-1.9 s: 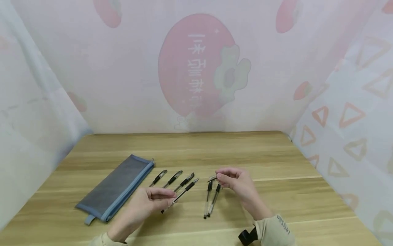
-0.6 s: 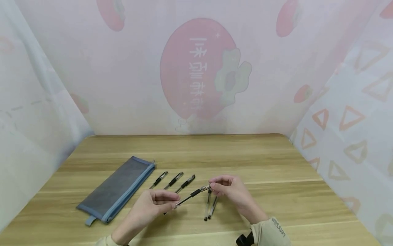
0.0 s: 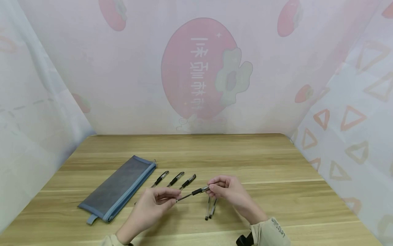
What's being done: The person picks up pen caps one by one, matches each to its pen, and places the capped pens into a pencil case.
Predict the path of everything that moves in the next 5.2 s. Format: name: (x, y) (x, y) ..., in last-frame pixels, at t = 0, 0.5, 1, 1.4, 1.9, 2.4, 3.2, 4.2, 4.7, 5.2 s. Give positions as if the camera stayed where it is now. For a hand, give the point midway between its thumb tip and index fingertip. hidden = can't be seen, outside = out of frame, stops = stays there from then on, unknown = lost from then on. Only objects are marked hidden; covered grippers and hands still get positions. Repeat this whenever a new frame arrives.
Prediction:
clear gel pen with black grip: (187, 196) (185, 185) (186, 182) (187, 182) (187, 183) (187, 184) (188, 184) (187, 186) (187, 187) (184, 184)
left hand: (175, 197) (167, 182) (162, 181) (164, 183) (164, 184) (164, 184) (165, 185) (165, 187) (165, 190) (162, 183)

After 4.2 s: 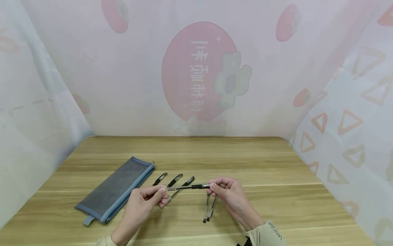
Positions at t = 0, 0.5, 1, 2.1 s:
clear pen cap with black clip: (206, 186) (206, 187) (204, 185) (209, 176)
left hand: (163, 188) (163, 191) (160, 185) (176, 197)
right hand: (203, 185) (203, 187) (201, 185) (208, 174)

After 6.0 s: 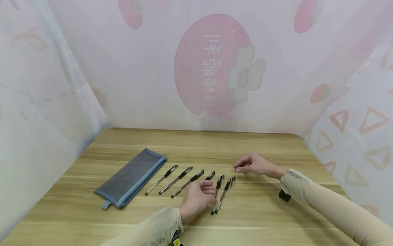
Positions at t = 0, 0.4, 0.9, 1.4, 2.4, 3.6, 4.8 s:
clear gel pen with black grip: (216, 193) (214, 191) (213, 192) (208, 189) (203, 187) (199, 186) (196, 186)
clear pen cap with black clip: (222, 179) (222, 179) (222, 179) (222, 179) (226, 180) (224, 176) (227, 168)
left hand: (210, 193) (204, 194) (201, 195) (201, 192) (195, 191) (190, 190) (187, 187)
right hand: (230, 169) (231, 169) (232, 169) (231, 169) (222, 177) (221, 176) (224, 169)

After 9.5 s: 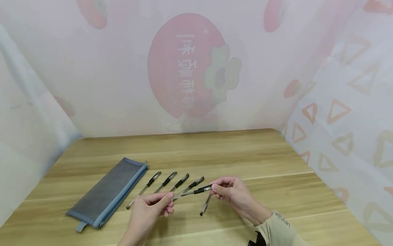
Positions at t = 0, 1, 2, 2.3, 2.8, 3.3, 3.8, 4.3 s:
clear gel pen with black grip: (188, 193) (191, 193) (193, 191) (193, 190) (196, 187) stops
clear pen cap with black clip: (208, 188) (210, 185) (211, 183) (211, 183) (213, 178) (214, 174) (212, 176) (211, 176)
left hand: (170, 194) (173, 196) (172, 195) (173, 195) (176, 195) (184, 200) stops
right hand: (206, 187) (207, 183) (208, 182) (209, 182) (211, 177) (211, 172) (209, 176) (208, 175)

